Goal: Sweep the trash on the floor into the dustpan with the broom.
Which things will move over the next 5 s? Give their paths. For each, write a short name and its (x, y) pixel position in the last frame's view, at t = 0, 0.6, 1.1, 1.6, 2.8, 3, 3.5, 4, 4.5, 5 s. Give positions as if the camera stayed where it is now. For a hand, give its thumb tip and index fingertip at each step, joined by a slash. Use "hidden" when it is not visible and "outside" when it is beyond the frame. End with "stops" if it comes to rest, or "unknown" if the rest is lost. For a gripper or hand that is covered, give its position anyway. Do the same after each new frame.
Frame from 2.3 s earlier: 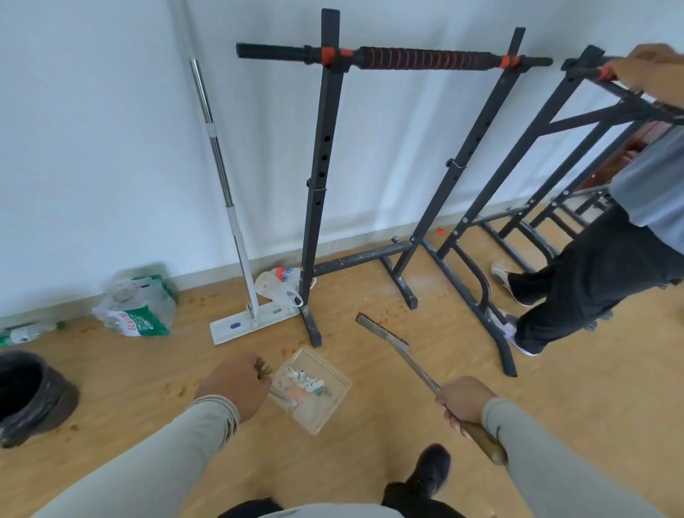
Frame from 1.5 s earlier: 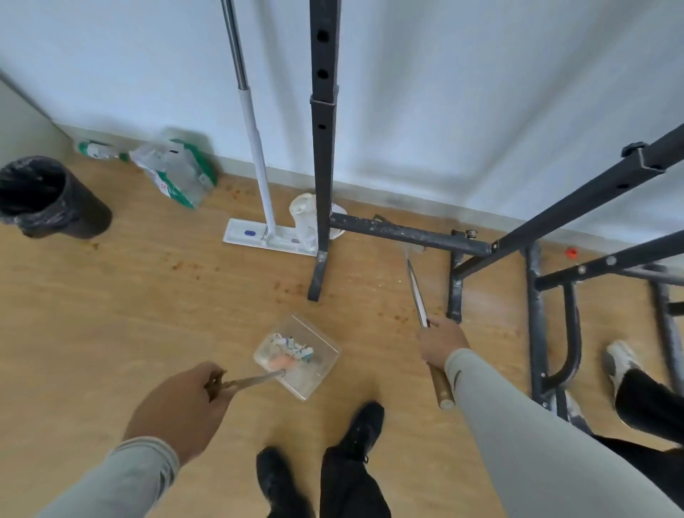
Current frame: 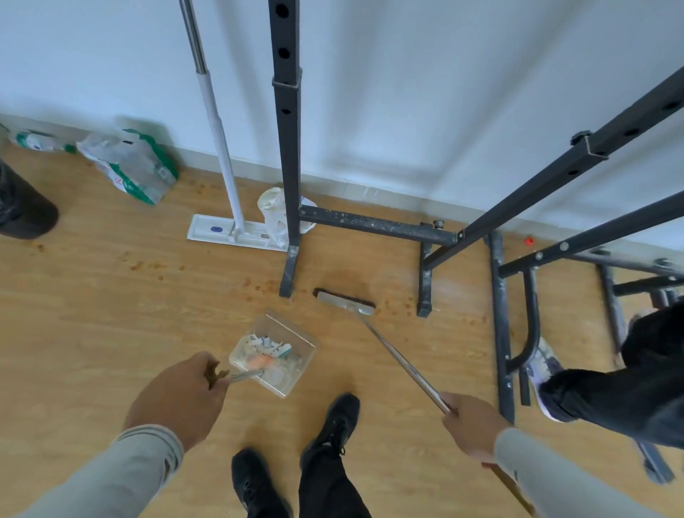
clear long-handled dustpan: (273, 356) (321, 339) (317, 340) (313, 344) (314, 372) (310, 374) (309, 374) (297, 363) (292, 351) (298, 343)
broom with wooden grip: (419, 379) (435, 332) (471, 330) (459, 387) (448, 438) (478, 440) (353, 387) (386, 332) (420, 344) (407, 321)
left hand: (229, 367)/(220, 369) (289, 360)/(279, 361) (282, 347)/(274, 348) (286, 351)/(276, 353) (284, 360)/(274, 366) (281, 361)/(271, 367) (281, 359)/(270, 364) (281, 358)/(272, 354) stops
right hand: (452, 414)/(433, 399) (456, 370)/(447, 351) (493, 363)/(484, 359) (492, 433)/(481, 418) (468, 489)/(457, 468) (490, 486)/(482, 482) (347, 422)/(345, 422) (401, 361)/(397, 360) (489, 378)/(461, 349) (475, 344)/(433, 321)

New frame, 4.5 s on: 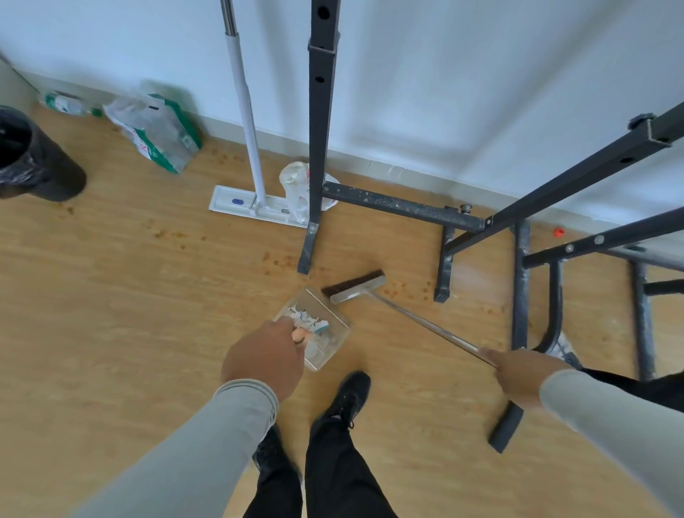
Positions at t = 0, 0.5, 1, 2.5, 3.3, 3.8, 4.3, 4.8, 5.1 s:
clear long-handled dustpan: (314, 330) (320, 322) (330, 325) (297, 347) (308, 355) (313, 362) (316, 362) stops
broom with wooden grip: (440, 331) (429, 307) (441, 300) (411, 399) (439, 371) (390, 406) (400, 377) (451, 382) (401, 402)
left hand: (304, 332)/(292, 334) (303, 334)/(293, 336) (308, 335)/(298, 334) (288, 348)/(280, 347) (290, 349)/(285, 353) (286, 355)/(276, 351) (286, 355)/(271, 365) (285, 349)/(270, 362) (293, 354)/(269, 360)
right hand: (510, 371)/(482, 339) (499, 336)/(455, 309) (474, 336)/(459, 314) (452, 452)/(435, 432) (466, 407)/(453, 396) (406, 442)/(402, 433) (415, 430)/(411, 425) (471, 419)/(462, 411) (424, 457)/(418, 448)

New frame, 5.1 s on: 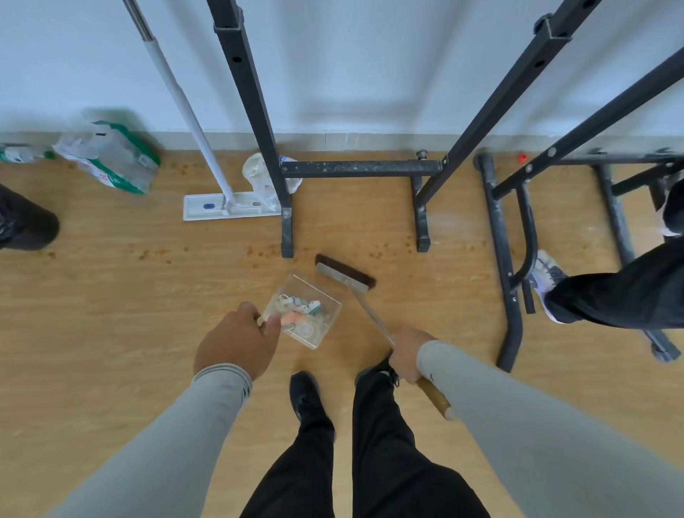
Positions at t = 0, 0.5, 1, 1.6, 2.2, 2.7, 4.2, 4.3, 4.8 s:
clear long-handled dustpan: (302, 312) (309, 336) (383, 359) (389, 394) (352, 427) (269, 494) outside outside outside
broom with wooden grip: (385, 331) (486, 372) (512, 412) (561, 419) (488, 491) (438, 482) (267, 466) (261, 511) (271, 467)
left hand: (274, 309)/(256, 321) (276, 341)/(266, 340) (351, 361)/(339, 364) (357, 401)/(346, 404) (320, 428)/(307, 421) outside outside stops
right hand: (412, 370)/(408, 365) (513, 414)/(501, 392) (510, 446)/(510, 449) (589, 462)/(570, 445) outside/(502, 515) (455, 517)/(450, 511) (296, 506)/(288, 476) outside (300, 517)/(299, 489)

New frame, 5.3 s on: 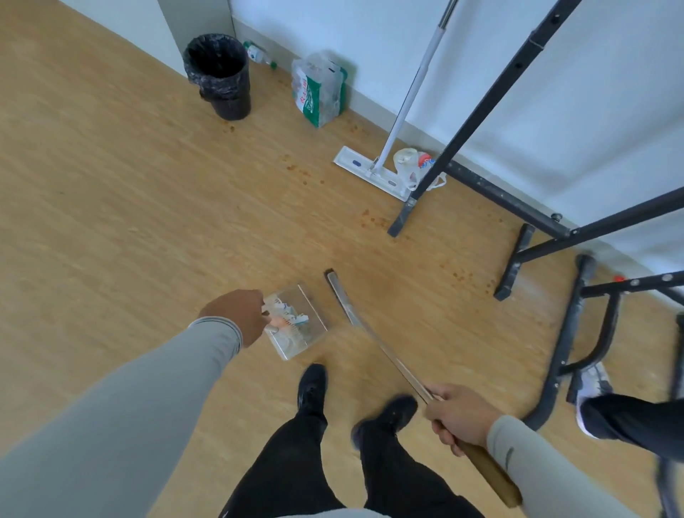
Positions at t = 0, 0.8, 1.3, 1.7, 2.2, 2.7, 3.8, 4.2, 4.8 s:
clear long-handled dustpan: (293, 321) (257, 436) (209, 454) (229, 471) (287, 468) (282, 464) outside outside (598, 420)
broom with wooden grip: (409, 376) (423, 439) outside outside outside outside outside outside outside
left hand: (266, 310)/(257, 305) (193, 445)/(184, 433) (165, 458)/(155, 454) (185, 463)/(170, 461) (260, 444)/(255, 442) (259, 444)/(256, 432) outside outside (561, 395)/(548, 402)
right hand: (432, 417)/(420, 388) (433, 476)/(428, 490) outside outside outside outside outside outside outside

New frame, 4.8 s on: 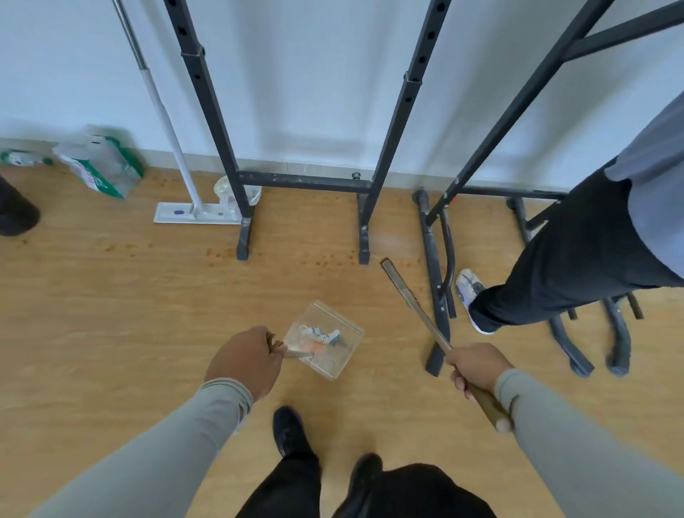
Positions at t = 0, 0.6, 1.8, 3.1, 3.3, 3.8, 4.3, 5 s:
clear long-handled dustpan: (323, 341) (375, 270) (389, 259) (385, 263) (385, 267) (370, 289) (349, 294) (341, 295)
broom with wooden grip: (439, 337) (442, 222) (454, 235) (457, 274) (454, 263) (446, 285) (422, 298) (415, 281)
left hand: (281, 339)/(270, 351) (361, 272)/(353, 277) (372, 261)/(361, 267) (372, 259)/(362, 263) (372, 260)/(364, 264) (349, 299)/(337, 306) (330, 308)/(318, 313) (329, 304)/(318, 310)
right hand: (457, 367)/(454, 375) (459, 237)/(459, 244) (475, 258)/(473, 263) (480, 287)/(469, 290) (474, 276)/(471, 279) (475, 299)/(464, 302) (451, 319)/(436, 311) (439, 294)/(431, 293)

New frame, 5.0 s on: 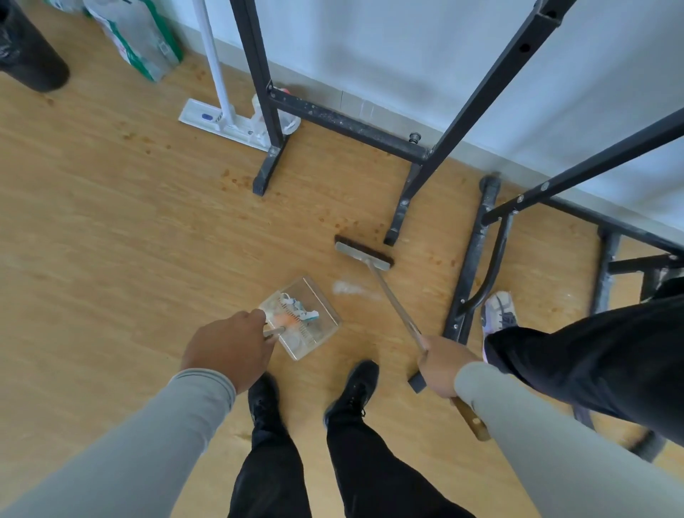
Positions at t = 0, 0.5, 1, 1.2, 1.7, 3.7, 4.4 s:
clear long-handled dustpan: (299, 318) (282, 338) (272, 328) (265, 325) (260, 319) stops
broom with wooden grip: (411, 327) (436, 406) (381, 383) (333, 396) (381, 376) (335, 403) (365, 404)
left hand: (276, 328)/(260, 328) (252, 345)/(232, 346) (250, 311)/(242, 304) (241, 307)/(231, 297) (243, 301)/(233, 291) stops
right hand: (433, 362)/(427, 349) (471, 460)/(459, 430) (366, 432)/(368, 438) (335, 444)/(334, 435) (387, 425)/(381, 418) (341, 455)/(345, 435) (356, 455)/(350, 449)

